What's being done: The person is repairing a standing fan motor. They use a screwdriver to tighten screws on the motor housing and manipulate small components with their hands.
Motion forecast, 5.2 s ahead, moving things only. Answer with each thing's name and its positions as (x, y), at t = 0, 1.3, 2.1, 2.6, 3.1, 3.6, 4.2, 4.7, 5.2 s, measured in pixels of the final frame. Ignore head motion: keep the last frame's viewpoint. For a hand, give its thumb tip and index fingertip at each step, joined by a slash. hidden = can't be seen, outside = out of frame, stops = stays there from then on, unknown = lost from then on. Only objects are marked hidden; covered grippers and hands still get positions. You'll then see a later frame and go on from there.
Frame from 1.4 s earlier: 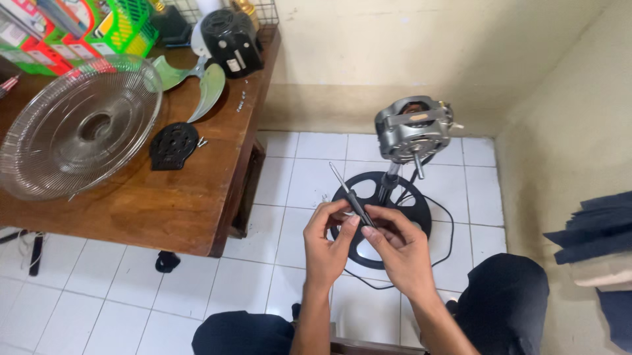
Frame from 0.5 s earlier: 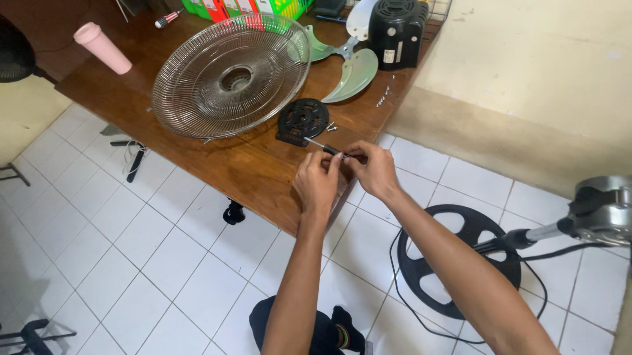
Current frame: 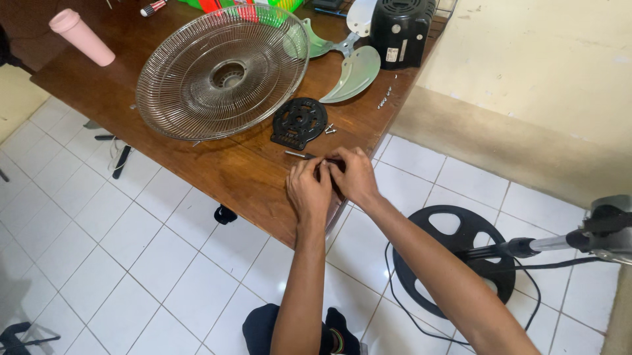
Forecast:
small silver bolt: hidden (330, 134) (456, 252) (559, 354) outside outside outside outside outside
left hand: (323, 162)/(321, 158) (328, 163)/(321, 156) (415, 234)/(411, 214) (546, 351)/(547, 340) outside outside outside outside outside
right hand: (330, 163)/(330, 156) (335, 137)/(337, 130) (459, 261)/(463, 254) outside outside outside outside outside outside

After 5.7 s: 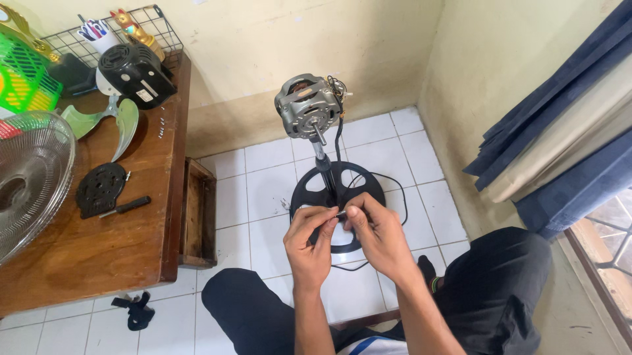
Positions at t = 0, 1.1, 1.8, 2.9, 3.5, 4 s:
left hand: (336, 218)/(335, 209) (325, 211)/(324, 208) (328, 211)/(327, 208) (331, 218)/(332, 211) stops
right hand: (348, 206)/(347, 215) (336, 208)/(335, 206) (339, 209)/(336, 206) (341, 213)/(341, 216) stops

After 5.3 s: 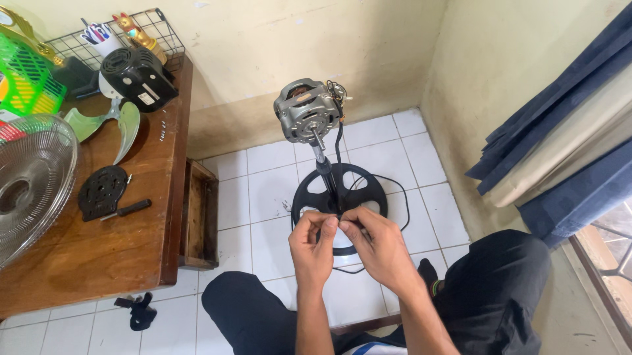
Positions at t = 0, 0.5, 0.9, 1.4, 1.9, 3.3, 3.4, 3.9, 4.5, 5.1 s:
small silver bolt: (339, 221) (342, 221) (333, 227) (324, 235) (327, 227) (316, 126) (322, 125) (332, 109) (351, 153) (334, 141)
left hand: (335, 218)/(335, 218) (336, 223)/(336, 212) (337, 218)/(336, 222) (319, 218)/(320, 234) (320, 232)/(324, 224) (275, 108)/(269, 108) (282, 94)/(277, 95) (325, 78)/(321, 79) (313, 83)/(306, 89) (314, 82)/(308, 88)
right hand: (343, 224)/(346, 220) (347, 223)/(349, 221) (345, 227)/(347, 224) (326, 236)/(331, 232) (333, 230)/(335, 225) (316, 129)/(322, 122) (321, 127)/(326, 120) (337, 110)/(340, 106) (354, 153)/(355, 149) (336, 143)/(337, 142)

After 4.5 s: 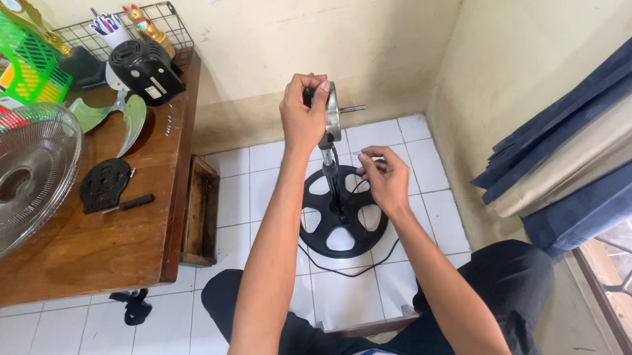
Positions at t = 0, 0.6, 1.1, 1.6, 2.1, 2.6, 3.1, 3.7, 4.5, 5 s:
small silver bolt: (359, 156) (342, 144) (337, 144) hidden hidden hidden hidden hidden hidden hidden
left hand: (326, 83)/(318, 89) (326, 83)/(320, 89) (326, 84)/(321, 89) (327, 84)/(321, 90) (326, 85)/(321, 91) (326, 84)/(321, 89) (274, 107)/(277, 107) (314, 151)/(315, 146) (316, 148)/(314, 145) (316, 149)/(306, 147)
right hand: (363, 156)/(364, 153) (344, 145)/(345, 144) (338, 145)/(338, 145) (335, 151)/(336, 144) (333, 163)/(336, 146) (344, 152)/(335, 114) (340, 145)/(327, 98) stops

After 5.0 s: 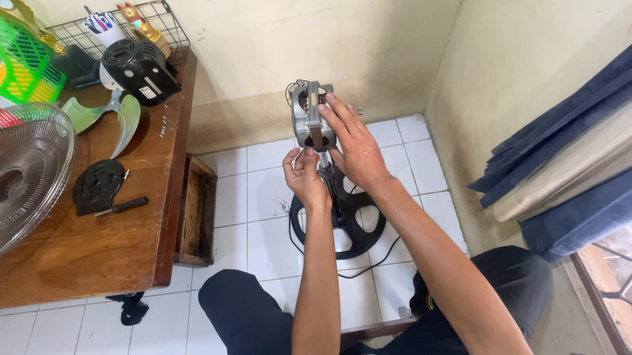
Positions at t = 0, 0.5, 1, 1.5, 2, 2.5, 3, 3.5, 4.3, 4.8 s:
left hand: (310, 151)/(300, 149) (311, 151)/(301, 146) (310, 151)/(302, 146) (310, 151)/(299, 145) (310, 152)/(300, 146) (310, 153)/(300, 146) (311, 153)/(301, 146) (310, 153)/(308, 149) (313, 149)/(316, 149) (310, 149)/(314, 148)

